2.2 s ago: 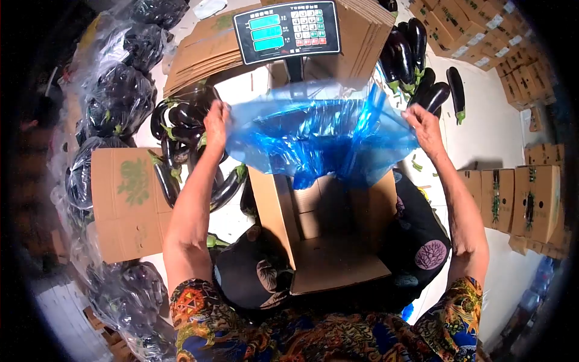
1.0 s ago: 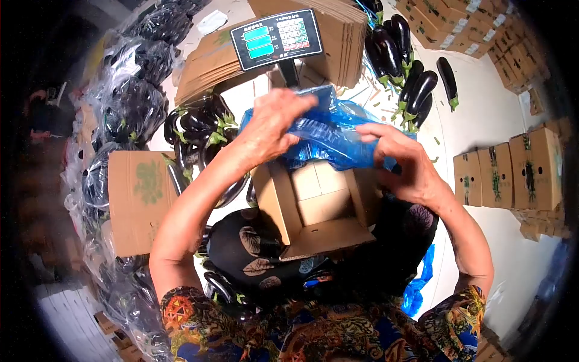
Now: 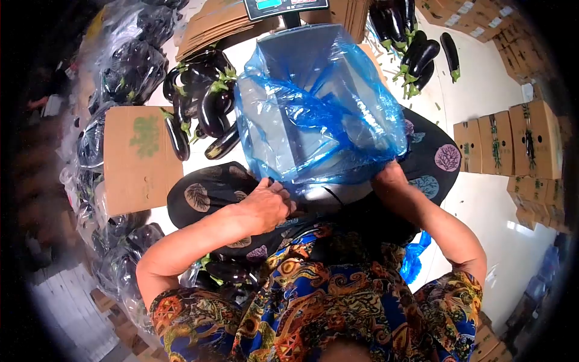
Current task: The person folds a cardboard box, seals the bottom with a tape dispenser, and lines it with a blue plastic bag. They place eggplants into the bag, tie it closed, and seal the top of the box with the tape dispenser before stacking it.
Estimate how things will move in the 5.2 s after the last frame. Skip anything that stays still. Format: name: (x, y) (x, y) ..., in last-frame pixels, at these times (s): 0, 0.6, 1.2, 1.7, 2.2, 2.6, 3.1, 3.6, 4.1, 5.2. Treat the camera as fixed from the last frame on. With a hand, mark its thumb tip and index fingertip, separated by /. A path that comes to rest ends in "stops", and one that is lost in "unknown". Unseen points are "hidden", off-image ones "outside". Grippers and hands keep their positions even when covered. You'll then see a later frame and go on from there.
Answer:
blue plastic bag: (318, 113) (313, 110) (315, 108) (350, 110) (340, 114) (327, 111) stops
open cardboard box: (321, 127) (316, 119) (334, 114) (326, 113) stops
curved dark eggplant: (211, 109) (211, 109) (211, 109) (211, 109) (198, 123) (204, 102) (337, 113) hidden hidden (306, 122)
long scarred eggplant: hidden hidden (197, 113) (197, 113) (197, 113) (197, 113) (197, 113) (197, 113) (200, 117) (186, 130)
left hand: (280, 216)/(286, 207) (255, 123)/(243, 96) (260, 126)/(255, 96) (221, 113)/(202, 113) (187, 126)/(200, 120) (179, 108)/(209, 92) (209, 111)/(222, 106) (183, 154)/(173, 155) (187, 153)/(186, 155) (164, 154)/(187, 133)
right hand: (374, 181)/(375, 176) (379, 111)/(380, 95) (355, 105)/(372, 99) (334, 125)/(337, 118) (332, 118)/(337, 118) (258, 73)/(264, 67) (303, 102)/(322, 72) (343, 125)/(348, 119) (346, 127)/(349, 119) (286, 112)/(297, 105)

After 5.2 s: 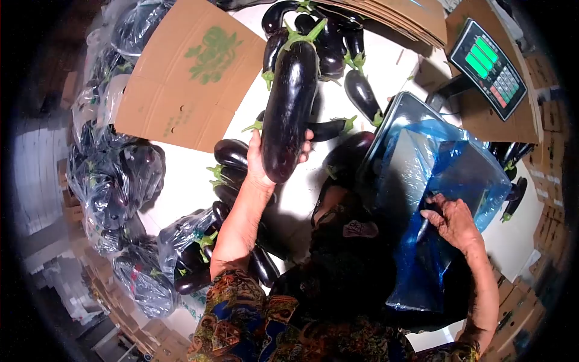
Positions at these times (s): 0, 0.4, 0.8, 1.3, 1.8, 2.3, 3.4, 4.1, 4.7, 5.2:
reddish purple eggplant: (349, 152) (349, 152) (357, 149) (341, 133) (341, 139) (292, 98) (309, 112) stops
plump dark eggplant: (233, 153) (233, 153) (233, 153) (233, 153) (233, 153) (233, 153) (233, 153) (236, 150) (394, 111) (481, 219)
left hand: (250, 127)/(298, 120) (283, 108)/(288, 100) (348, 159)/(346, 134) (328, 132)/(346, 139) (339, 154)/(339, 140) (298, 117)/(281, 98) (308, 106)/(314, 88) (249, 147)/(213, 152) (346, 111)/(365, 82) (489, 207)/(479, 173)
right hand: (427, 210)/(433, 203) (429, 229)/(431, 218) (423, 228)/(425, 212) (427, 211)/(433, 197) (432, 203)/(433, 191) (423, 208)/(431, 195) (421, 210)/(428, 195) (429, 208)/(434, 201) (484, 201)/(481, 153) (466, 241)/(487, 197)

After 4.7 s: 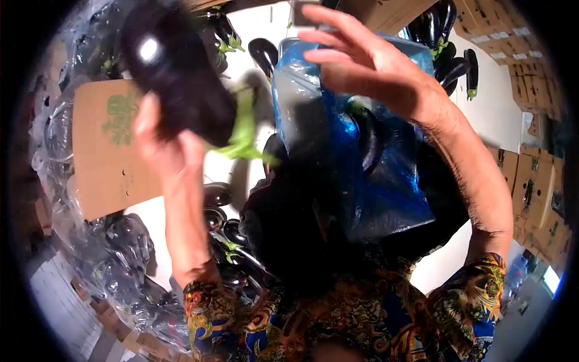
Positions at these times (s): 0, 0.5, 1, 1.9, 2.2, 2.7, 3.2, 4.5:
plump dark eggplant: (181, 81) (381, 94) (345, 100) (343, 106) stops
long purple eggplant: (194, 200) (194, 200) (194, 200) (202, 195) (210, 193) (202, 143) (389, 162) (381, 135)
left hand: (148, 114)/(164, 78) (363, 74)/(348, 54) (233, 139)/(238, 131) (212, 186)/(183, 196) (220, 187)/(196, 195) (146, 150)/(207, 122) (407, 176)/(392, 126) (402, 135)/(371, 114)
right hand: (329, 71)/(316, 34) (372, 130)/(387, 71) (330, 109)/(358, 89) (368, 137)/(365, 131) (374, 115)/(375, 95) (413, 92)/(419, 72) (431, 101)/(431, 82) (426, 115)/(433, 96)

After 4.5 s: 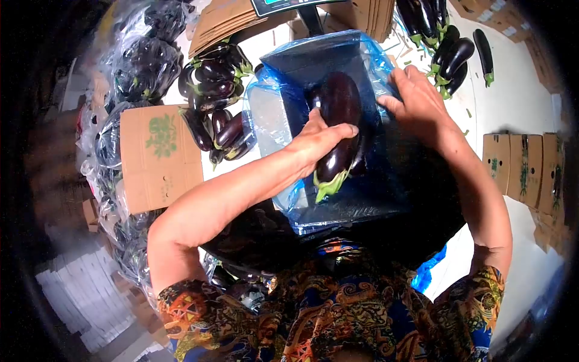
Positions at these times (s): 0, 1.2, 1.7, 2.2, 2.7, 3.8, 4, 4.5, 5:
open cardboard box: (333, 136) (325, 137) (330, 138) (327, 138) (324, 145) stops
long purple eggplant: (338, 131) (342, 117) (346, 108) stops
glossy dark eggplant: hidden hidden hidden hidden (225, 240) (187, 186) (276, 176) (328, 132) (335, 148)
left hand: (355, 126)/(334, 113) (362, 126)/(342, 119) (370, 128)/(342, 118) (255, 164)/(264, 135) (230, 249)/(226, 247) (199, 197)/(171, 180) (240, 164)/(236, 134) (210, 169)/(210, 160) (245, 220)/(244, 215)
right hand: (384, 101)/(393, 80) (363, 99)/(378, 70) (368, 101)/(384, 77) (366, 99)/(379, 81) (388, 98)/(401, 76) (299, 113)/(308, 114) (263, 166)/(260, 134) (313, 147)/(342, 130) (319, 146)/(320, 107)

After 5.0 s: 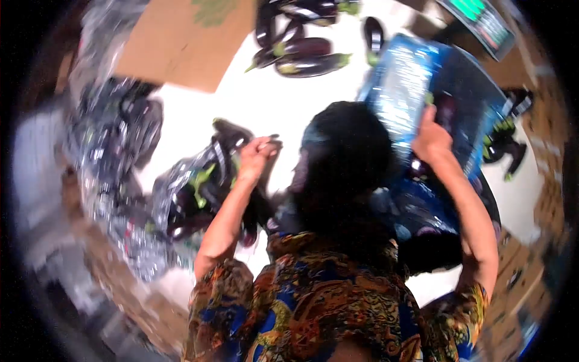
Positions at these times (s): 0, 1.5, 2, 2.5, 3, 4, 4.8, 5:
fat blemished eggplant: (233, 136) (329, 45) (472, 113) (479, 81) (401, 50) (276, 19) hidden hidden
thick-stemmed purple eggplant: hidden hidden hidden hidden hidden hidden (222, 192) (209, 165)
left hand: (270, 148)/(271, 141) (287, 117)/(264, 14) (451, 171)/(449, 64) (464, 34)/(459, 61) (372, 10)/(403, 40) (258, 30)/(248, 29) (222, 182)/(205, 187) (202, 156)/(206, 152)
right hand: (415, 133)/(435, 106) (454, 127)/(433, 106) (506, 116)/(491, 92) (540, 96)/(520, 74) (478, 36)/(448, 28) (383, 108)/(381, 82) (390, 109)/(386, 89) (442, 101)/(442, 86)

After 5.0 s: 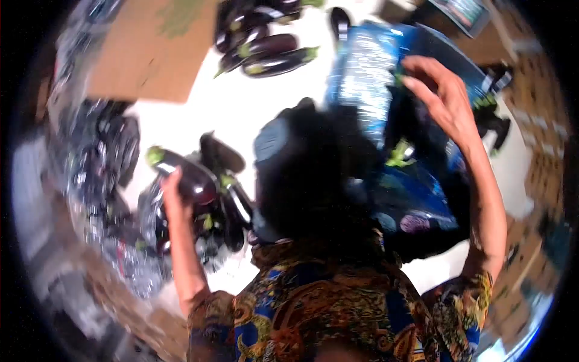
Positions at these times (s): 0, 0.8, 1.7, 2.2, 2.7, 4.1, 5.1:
thick-stemmed purple eggplant: (185, 176) (411, 133) (402, 138) (402, 138) (402, 138) (406, 136) (417, 120)
deep purple eggplant: (177, 237) (177, 237) (177, 237) (180, 232) (402, 153) (493, 145) (431, 112)
left hand: (176, 169)/(181, 164) (435, 135)/(405, 92) (159, 175)/(155, 166) (192, 235)/(186, 216) (378, 155)/(415, 133) (421, 124)/(414, 87) (432, 103)/(421, 63)
right hand: (410, 84)/(409, 68) (448, 143)/(450, 139) (421, 144)/(425, 127) (426, 139)/(431, 136) (484, 125)/(448, 115) (502, 155)/(483, 130) (420, 117)/(444, 104)

